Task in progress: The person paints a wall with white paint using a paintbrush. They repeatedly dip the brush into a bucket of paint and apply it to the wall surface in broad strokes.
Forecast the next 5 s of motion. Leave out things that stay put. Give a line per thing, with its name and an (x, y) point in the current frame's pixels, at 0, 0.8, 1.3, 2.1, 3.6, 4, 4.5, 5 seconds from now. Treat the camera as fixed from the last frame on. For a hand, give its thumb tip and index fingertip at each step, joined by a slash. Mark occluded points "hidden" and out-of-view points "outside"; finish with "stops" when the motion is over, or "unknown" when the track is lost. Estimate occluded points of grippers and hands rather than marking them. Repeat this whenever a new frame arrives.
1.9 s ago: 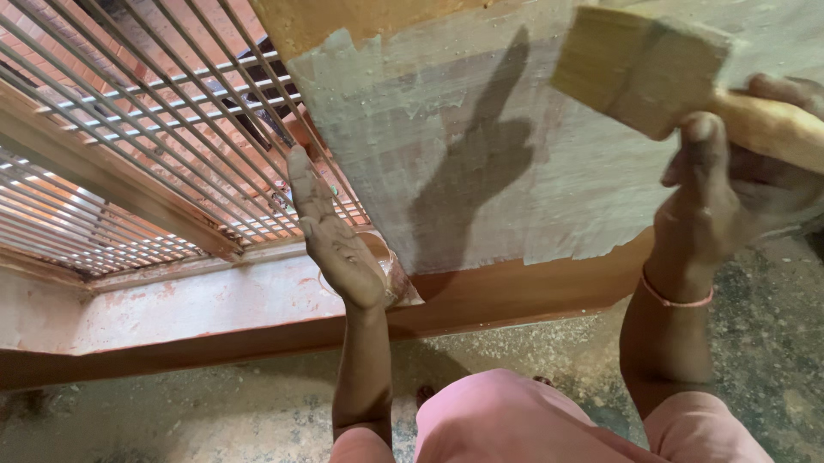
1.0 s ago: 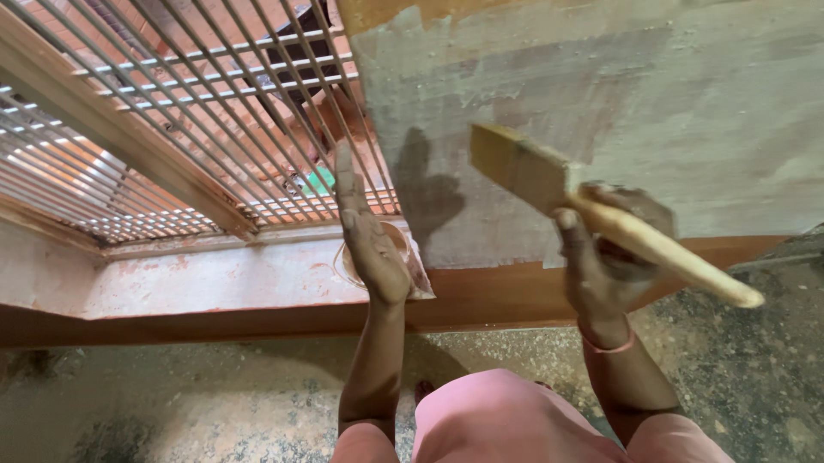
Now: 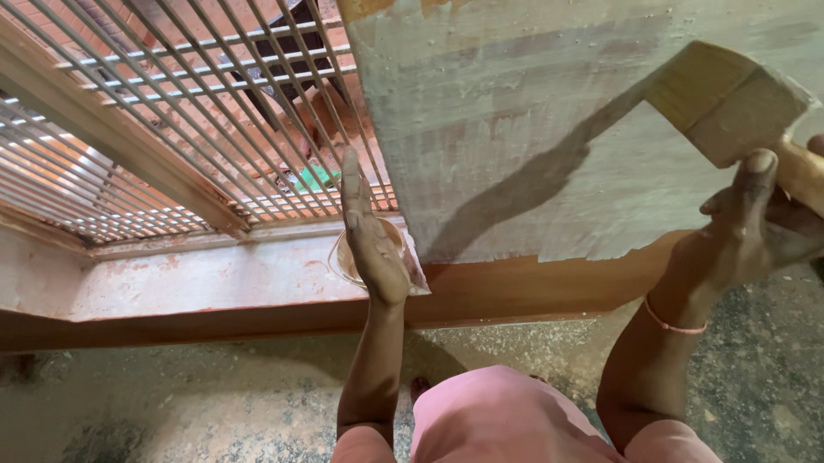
wide paintbrush with wooden handle: (772, 144) (471, 200) (545, 185) (692, 226) (671, 222) (491, 242) (586, 202) (610, 216)
left hand: (348, 215)/(348, 154) (348, 225)/(343, 165) (359, 220)/(360, 162) (364, 218)/(366, 163) (368, 231)/(363, 177) (360, 232)/(357, 175) (341, 214)/(352, 161) (332, 233)/(350, 182)
right hand: (754, 157)/(777, 144) (462, 210)/(483, 196) (536, 195)/(569, 181) (673, 224)/(709, 241) (661, 221)/(700, 227) (510, 230)/(528, 223) (574, 206)/(596, 203) (594, 214)/(617, 224)

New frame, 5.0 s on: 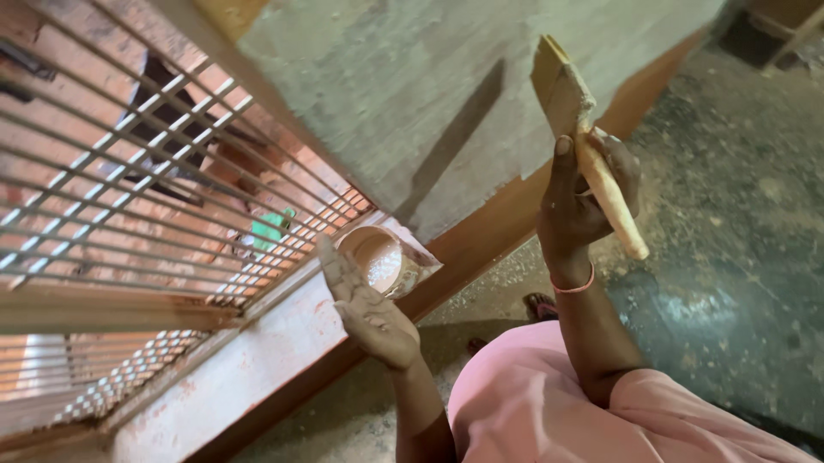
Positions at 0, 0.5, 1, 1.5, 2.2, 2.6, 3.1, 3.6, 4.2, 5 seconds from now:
wide paintbrush with wooden handle: (582, 134) (423, 261) (615, 136) (527, 195) (480, 248) (477, 247) (450, 274) (453, 279) (545, 211) (588, 186)
left hand: (334, 307)/(320, 243) (335, 321)/(311, 258) (311, 314)/(278, 253) (387, 292)/(347, 248) (343, 294)/(300, 246) (311, 302)/(280, 249) (305, 310)/(281, 255) (309, 307)/(291, 254) (324, 301)/(317, 244) (332, 298)/(315, 246)
right hand: (566, 140)/(594, 138) (426, 260)/(438, 254) (580, 152)/(607, 144) (518, 205)/(537, 194) (462, 262)/(476, 256) (457, 258)/(470, 253) (437, 280)/(449, 276) (430, 283)/(444, 282) (505, 234)/(520, 229) (561, 193)/(582, 191)

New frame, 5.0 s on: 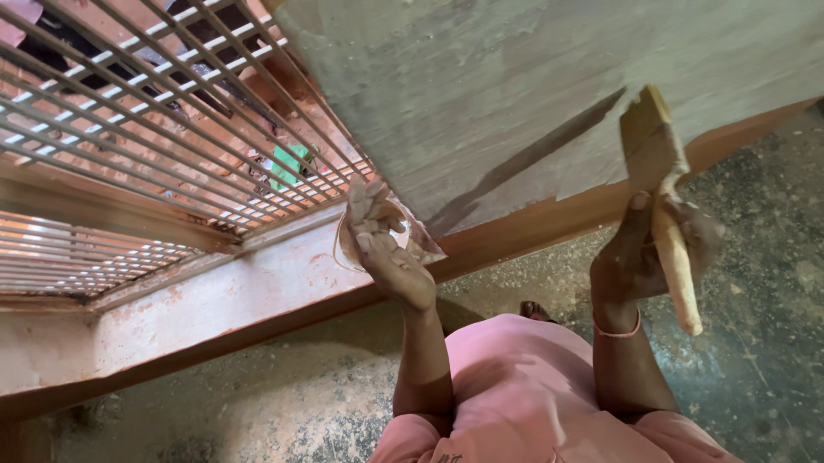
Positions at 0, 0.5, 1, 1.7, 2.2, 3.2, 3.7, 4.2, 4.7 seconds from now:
wide paintbrush with wooden handle: (662, 195) (546, 236) (682, 193) (534, 229) (601, 203) (627, 189) (569, 213) (620, 185) (623, 189)
left hand: (362, 238)/(354, 180) (366, 233)/(359, 181) (366, 229)/(361, 177) (392, 218)/(364, 180) (398, 220)/(378, 181) (385, 223)/(366, 183) (383, 218)/(365, 178) (377, 218)/(362, 182) (375, 219)/(362, 183)
right hand: (628, 195)/(653, 199) (541, 236)/(562, 238) (661, 194)/(691, 205) (533, 230)/(554, 234) (592, 208)/(617, 213) (613, 193)/(634, 198) (571, 209)/(594, 208) (607, 191)/(620, 191) (628, 185)/(647, 185)

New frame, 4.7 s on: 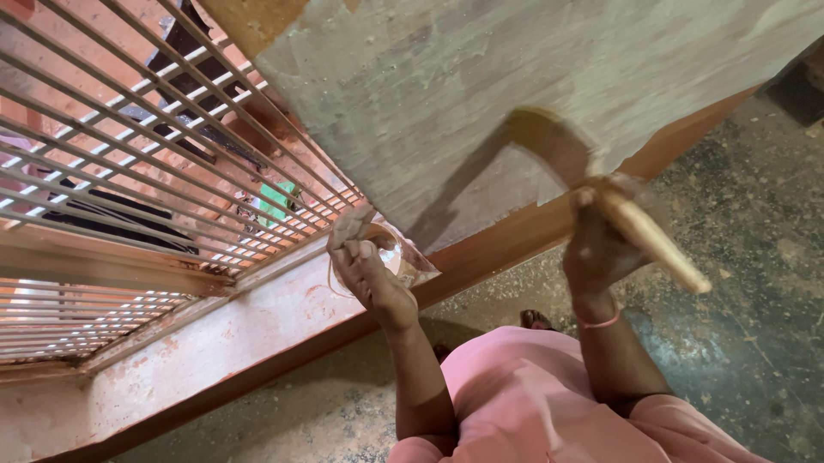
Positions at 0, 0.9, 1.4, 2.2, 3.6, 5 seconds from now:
wide paintbrush with wooden handle: (596, 188) (757, 123) (761, 89) (762, 43) (433, 171) (433, 231)
left hand: (364, 246)/(346, 213) (426, 249)/(375, 218) (452, 255)/(397, 230) (395, 280)/(351, 255) (297, 324)/(253, 292) (334, 305)/(291, 275)
right hand: (600, 183)/(618, 181) (722, 128)/(767, 124) (752, 94)/(817, 89) (709, 70)/(778, 55) (416, 175)/(464, 157) (422, 233)/(450, 216)

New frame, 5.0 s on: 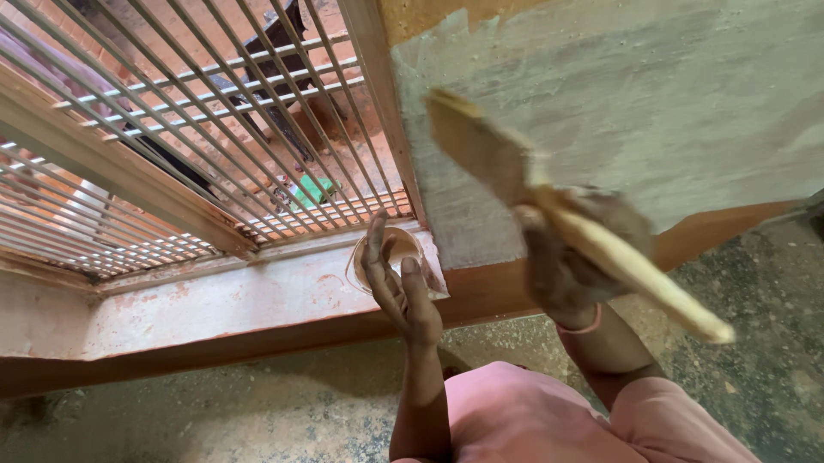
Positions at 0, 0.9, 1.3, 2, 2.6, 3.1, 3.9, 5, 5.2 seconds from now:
wide paintbrush with wooden handle: (543, 202) (483, 222) (571, 226) (519, 267) (706, 205) (620, 216) (527, 244) (503, 298) (478, 287)
left hand: (404, 260)/(374, 222) (401, 259)/(373, 223) (396, 256)/(377, 223) (403, 253)/(388, 222) (414, 240)/(401, 210) (413, 232)/(404, 205) (385, 241)/(377, 217) (382, 249)/(373, 227) (384, 249)/(376, 227)
right hand: (531, 202)/(566, 190) (482, 229)/(511, 218) (561, 223)/(598, 225) (497, 267)/(507, 262) (701, 204)/(733, 207) (607, 226)/(629, 225) (521, 252)/(522, 242) (504, 314)/(504, 305) (476, 304)/(482, 291)

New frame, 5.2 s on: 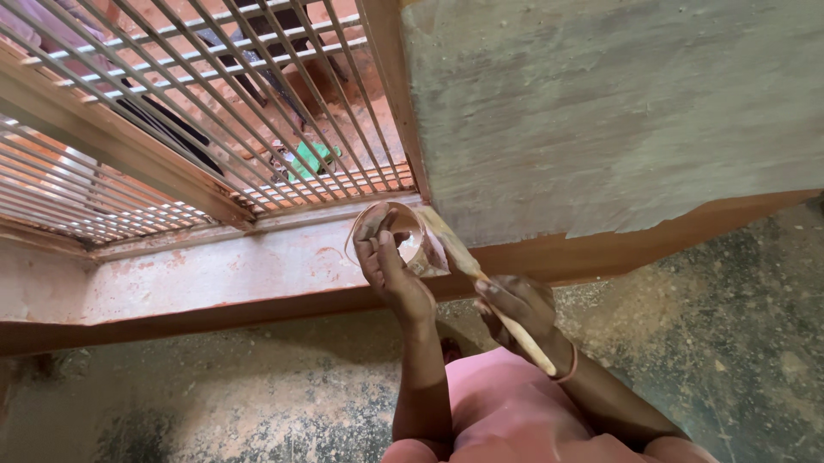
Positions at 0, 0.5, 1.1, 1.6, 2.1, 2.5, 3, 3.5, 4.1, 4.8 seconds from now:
wide paintbrush with wooden handle: (482, 279) (533, 252) (658, 239) (666, 242) (573, 250) (526, 272) (656, 216) (723, 220) (493, 265) (754, 174)
left hand: (383, 234)/(375, 211) (400, 231)/(395, 206) (419, 229)/(414, 203) (418, 229)/(413, 203) (409, 226)/(406, 202) (406, 226)/(402, 203) (408, 229)/(403, 206) (407, 230)/(405, 207) (396, 232)/(403, 199) (407, 231)/(408, 196)
right hand: (478, 296)/(485, 283) (530, 266)/(541, 253) (655, 249)/(667, 241) (659, 255)/(671, 243) (565, 272)/(562, 266) (536, 290)/(539, 278) (659, 233)/(668, 223) (698, 244)/(726, 243) (500, 280)/(514, 263) (761, 206)/(784, 187)

